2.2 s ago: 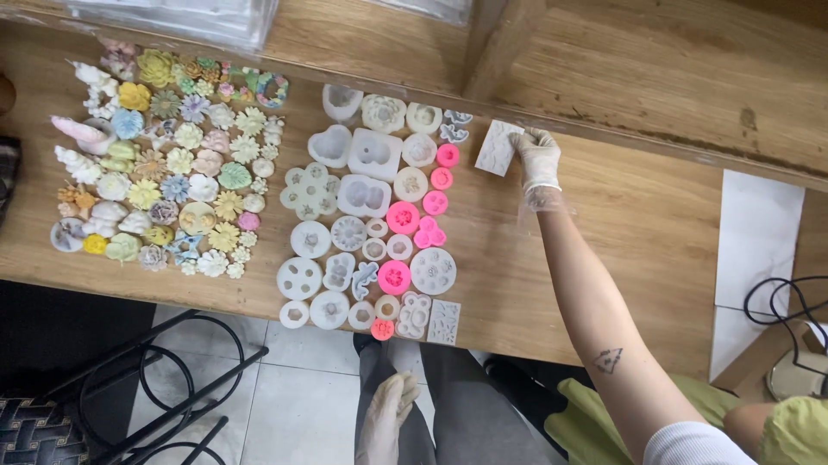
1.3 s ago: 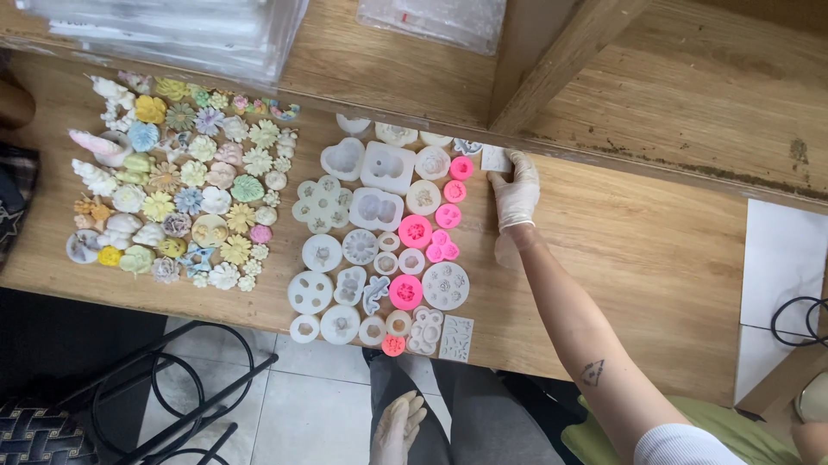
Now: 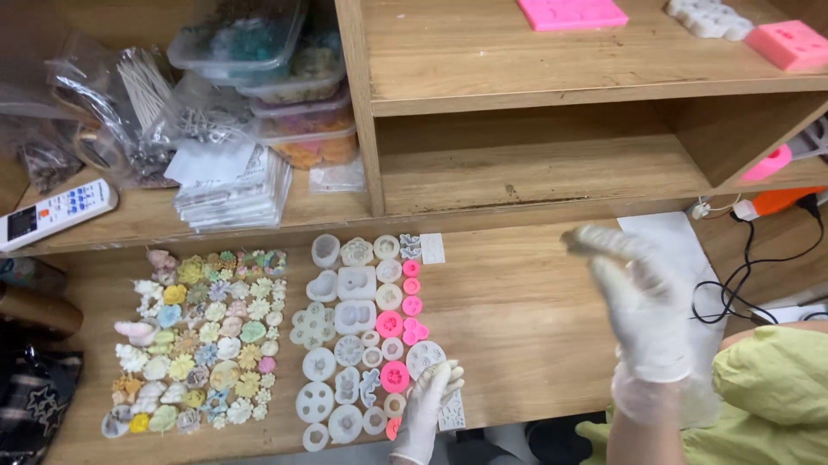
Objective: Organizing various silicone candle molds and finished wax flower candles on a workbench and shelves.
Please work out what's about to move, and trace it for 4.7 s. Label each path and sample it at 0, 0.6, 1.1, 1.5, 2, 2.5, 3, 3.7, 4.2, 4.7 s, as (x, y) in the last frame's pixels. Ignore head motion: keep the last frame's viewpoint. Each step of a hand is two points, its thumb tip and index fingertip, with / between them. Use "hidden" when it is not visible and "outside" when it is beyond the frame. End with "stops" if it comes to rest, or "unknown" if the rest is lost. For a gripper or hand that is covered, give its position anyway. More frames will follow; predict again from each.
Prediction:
pink rectangular silicone mold: (571, 9) (489, 183) (454, 257) (437, 294) (418, 266) stops
left hand: (442, 373)/(452, 366) (405, 408)/(417, 401) (406, 407)/(419, 400) (396, 422)/(408, 417) (401, 429)/(411, 427) (397, 423)/(408, 421) (402, 423)/(412, 422) (420, 388)/(429, 383) (439, 363)/(451, 359) (364, 426)/(377, 418)

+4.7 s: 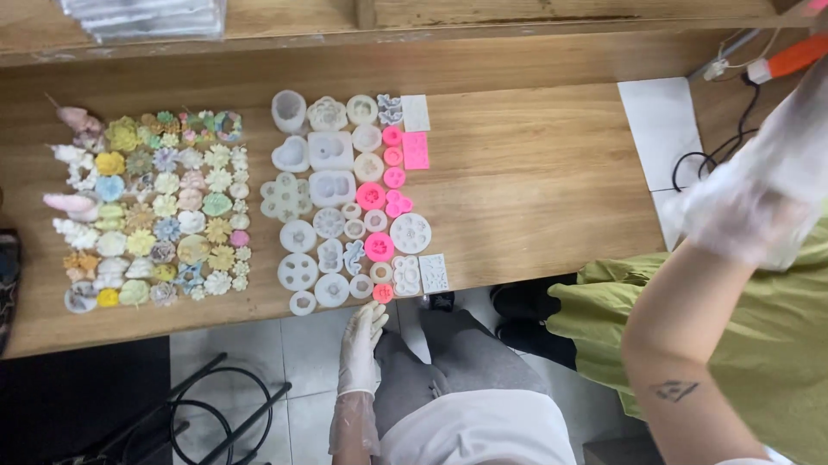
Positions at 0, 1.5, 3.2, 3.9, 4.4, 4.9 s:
small coral square mold: hidden (416, 174) (415, 177) (413, 175) (421, 189) (459, 251)
white flower-cluster mold: hidden hidden hidden (507, 231) (504, 226) (410, 183)
left hand: (366, 312)/(377, 304) (398, 336)/(406, 335) (382, 318)/(390, 312) (431, 189)/(400, 170) (418, 194)/(399, 177) (453, 248)/(460, 264)
right hand: (693, 25)/(691, 1) (410, 190)/(412, 165) unknown

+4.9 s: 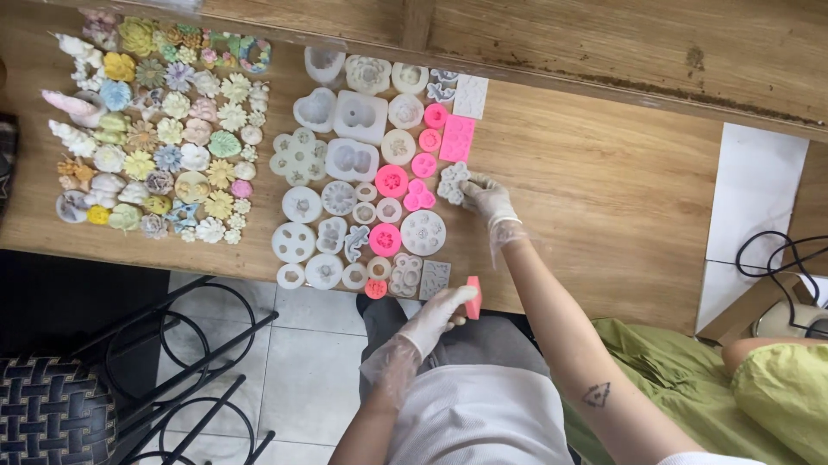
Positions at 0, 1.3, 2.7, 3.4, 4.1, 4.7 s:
small coral square mold: (474, 297) (439, 310) (450, 314) (447, 316) (446, 314) (466, 285)
white flower-cluster mold: (454, 182) (457, 187) (470, 183) (473, 183) (474, 185) (479, 194)
left hand: (469, 291)/(471, 305) (437, 307)/(438, 306) (450, 308)/(443, 307) (445, 312)/(438, 309) (444, 311)/(437, 308) (471, 296)/(450, 260)
right hand: (464, 184)/(465, 180) (462, 186)/(465, 184) (468, 183)/(473, 178) (475, 179)/(474, 166) (473, 204)/(488, 163) (468, 273)/(458, 266)

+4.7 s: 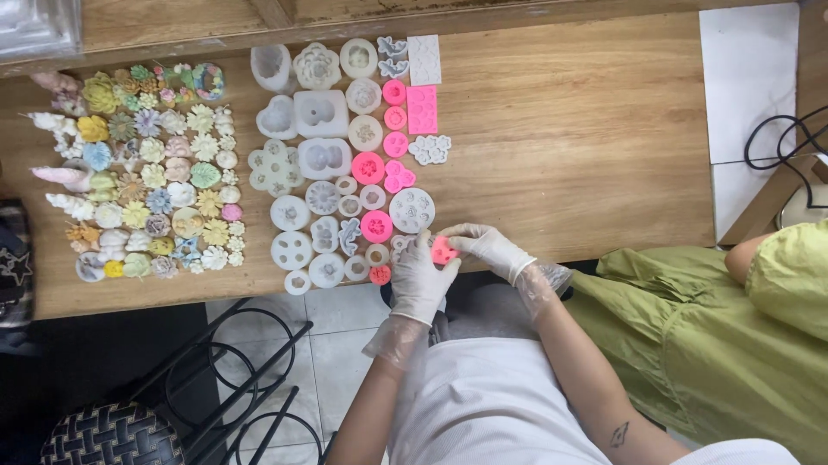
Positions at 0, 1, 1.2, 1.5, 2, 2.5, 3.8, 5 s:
small coral square mold: (442, 251) (444, 180) (438, 185) (439, 185) (436, 198) stops
left hand: (457, 261)/(427, 232) (425, 301)/(401, 280) (424, 302)/(400, 282) (423, 306)/(399, 285) (408, 322)/(387, 301) (417, 311)/(409, 293) (428, 453)/(419, 436) (121, 346)/(121, 334)
right hand: (449, 240)/(441, 236) (448, 179)/(453, 173) (443, 185)/(458, 181) (445, 186)/(449, 173) (476, 224)/(476, 214) (496, 266)/(494, 252) (519, 435)/(511, 419) (171, 300)/(169, 291)

